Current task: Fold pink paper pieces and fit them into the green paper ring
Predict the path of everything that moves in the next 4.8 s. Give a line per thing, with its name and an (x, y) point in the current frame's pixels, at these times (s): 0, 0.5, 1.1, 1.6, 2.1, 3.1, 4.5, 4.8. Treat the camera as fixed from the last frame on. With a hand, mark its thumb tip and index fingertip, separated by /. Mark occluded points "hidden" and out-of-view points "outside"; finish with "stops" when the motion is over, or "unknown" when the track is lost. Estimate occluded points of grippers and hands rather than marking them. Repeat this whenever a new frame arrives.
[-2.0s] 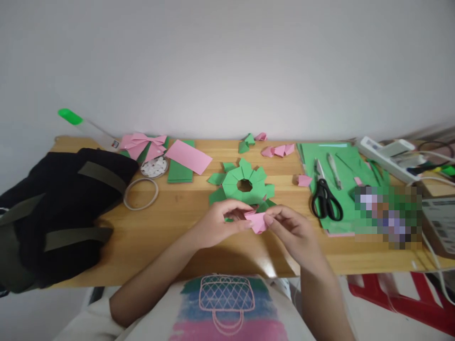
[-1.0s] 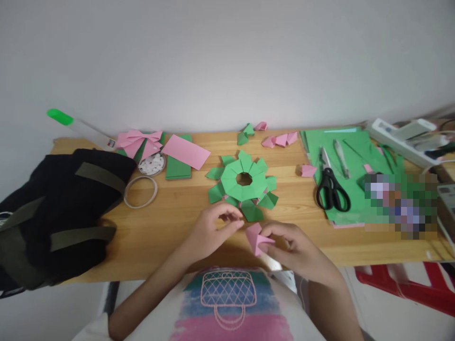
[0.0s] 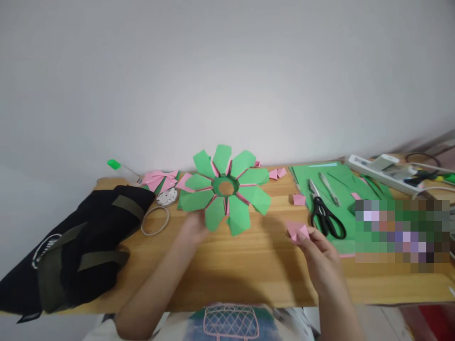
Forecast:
folded pink paper piece: (297, 231) (291, 225) (286, 204) (282, 236) (273, 236) (260, 249) (242, 238) (242, 239)
green paper ring: (225, 189) (246, 212) (242, 205) stops
left hand: (211, 188)/(224, 190) (246, 279)/(252, 279) (240, 241)/(241, 224) (251, 243)/(243, 230) (254, 241)/(254, 232) (255, 262)/(250, 259) (244, 234)/(240, 230) (243, 235)/(239, 231)
right hand: (297, 231)/(295, 235) (297, 218)/(288, 221) (290, 198)/(289, 208) (280, 238)/(281, 244) (279, 245)/(277, 232) (269, 245)/(272, 228) (264, 222)/(264, 216) (264, 223)/(264, 218)

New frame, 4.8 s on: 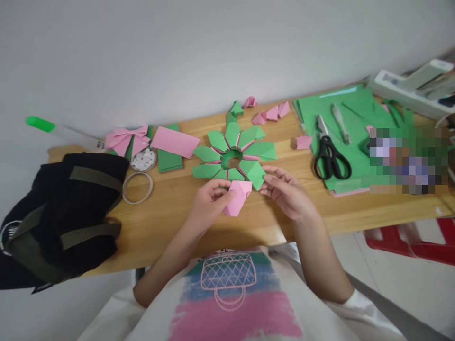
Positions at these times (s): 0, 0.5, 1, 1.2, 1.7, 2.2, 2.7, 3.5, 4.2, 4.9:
folded pink paper piece: (238, 196) (236, 199) (235, 198) (235, 198) (233, 198) (235, 205) (243, 201) (233, 188) (226, 167) (242, 179)
left hand: (239, 193)/(234, 188) (238, 194)/(231, 190) (236, 194)/(230, 190) (236, 193)/(230, 190) (233, 193)/(228, 189) (233, 197)/(234, 191) (241, 197)/(232, 183) (236, 186)/(225, 176) (229, 163)/(228, 153) (238, 178)/(249, 160)
right hand: (264, 176)/(262, 170) (262, 177)/(261, 171) (263, 179)/(261, 171) (261, 179)/(260, 171) (249, 191)/(253, 175) (257, 187)/(256, 183) (252, 207)/(249, 199) (253, 184)/(252, 184) (263, 179)/(263, 177) (243, 191)/(246, 187)

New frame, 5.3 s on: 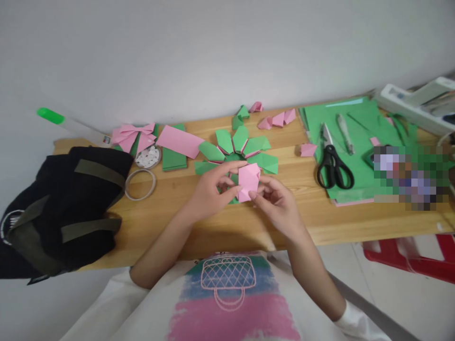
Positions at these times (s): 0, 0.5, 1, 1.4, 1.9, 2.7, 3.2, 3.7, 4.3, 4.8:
folded pink paper piece: (248, 182) (260, 182) (255, 183) (235, 181) (233, 185) (206, 214) (203, 256) (203, 235) (198, 221) (164, 205)
left hand: (241, 188)/(248, 164) (241, 185)/(245, 165) (242, 187)/(242, 164) (232, 183)/(224, 165) (233, 187)/(228, 173) (213, 211)/(205, 187) (221, 224)/(218, 206) (211, 220)/(215, 203) (203, 215)/(211, 197) (154, 190)/(153, 186)
right hand: (249, 194)/(250, 181) (252, 193)/(250, 180) (256, 192)/(255, 182) (269, 182)/(268, 184) (257, 187)/(254, 186) (293, 191)/(295, 187) (312, 188)/(315, 184) (328, 176)/(332, 174) (329, 178)/(336, 173) (328, 178)/(336, 176)

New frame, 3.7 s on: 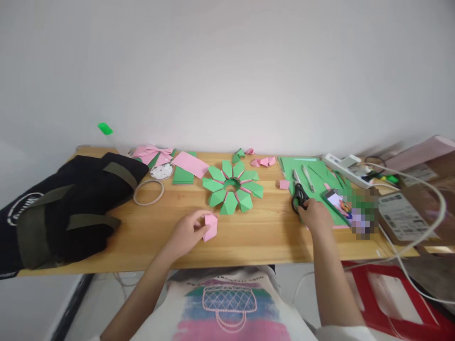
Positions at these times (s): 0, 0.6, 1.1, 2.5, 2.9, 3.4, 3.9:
folded pink paper piece: (210, 226) (205, 220) (180, 203) stops
roll of white tape: (149, 192) (149, 192) (151, 192) (242, 213) (231, 208) stops
left hand: (210, 227)/(213, 215) (201, 224)/(210, 210) (163, 197)/(160, 194) (225, 217)/(226, 226) (229, 224)/(234, 192) (231, 219)/(233, 180) (234, 206)/(240, 183)
right hand: (300, 206)/(302, 205) (300, 207)/(305, 205) (299, 207)/(305, 207) (259, 205)/(249, 193) (250, 216)/(244, 191) (240, 214)/(233, 213) (243, 215)/(238, 214)

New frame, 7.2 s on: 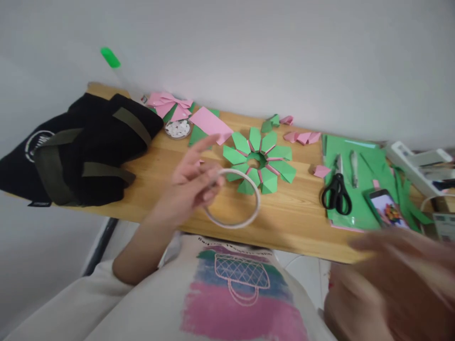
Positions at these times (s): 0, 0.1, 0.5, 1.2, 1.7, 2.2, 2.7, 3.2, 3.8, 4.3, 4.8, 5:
folded pink paper piece: (196, 169) (196, 169) (196, 169) (196, 169) (196, 169) (196, 169) (198, 168) (243, 194) (260, 176) (263, 177) (268, 182) (263, 177)
roll of white tape: (232, 198) (200, 162) (166, 150) (162, 156) stops
small strip of white tape: hidden hidden hidden (251, 201) (252, 201) (244, 232) (243, 188) (272, 165) (294, 140) (290, 144) (292, 152) (313, 160)
left hand: (225, 165)/(222, 132) (187, 143)/(188, 125) (179, 151)/(175, 139) (248, 198)/(249, 206) (251, 200)/(250, 208) (235, 195)/(233, 172) (202, 175)/(200, 165) (233, 199)/(234, 189) (253, 178)/(256, 174) (256, 174)/(263, 172) (263, 187)/(263, 173) (262, 188)/(260, 177)

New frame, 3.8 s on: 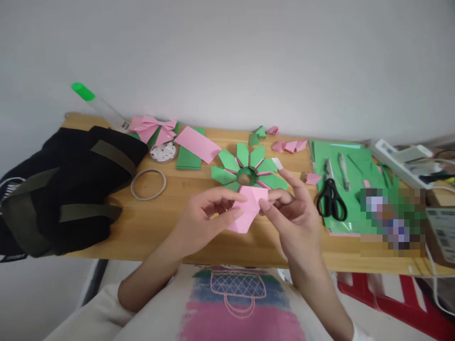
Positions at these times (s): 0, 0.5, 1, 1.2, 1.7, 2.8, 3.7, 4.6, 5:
folded pink paper piece: (247, 208) (251, 205) (257, 210) (252, 206) (230, 205) (244, 206) (247, 205) (250, 208) (251, 210)
green paper ring: (248, 175) (248, 175) (248, 175) (248, 175) (248, 175) (251, 178) (253, 181) stops
small strip of white tape: (277, 164) (274, 166) (278, 173) (299, 181) hidden (275, 207) (289, 189) (284, 190) (294, 191)
left hand: (240, 207)/(244, 202) (245, 201)/(251, 198) (252, 216)/(252, 197) (252, 216)/(249, 202) (236, 216)/(232, 206) (246, 207)/(246, 206) (253, 209)/(257, 211) (253, 213)/(253, 214) (257, 213)/(262, 217)
right hand: (262, 200)/(279, 171) (272, 194)/(277, 173) (273, 202)/(280, 178) (291, 201)/(303, 189) (270, 211)/(288, 188) (278, 217)/(279, 212) (269, 212)/(287, 193) (265, 216)/(283, 195) (273, 213)/(291, 196)

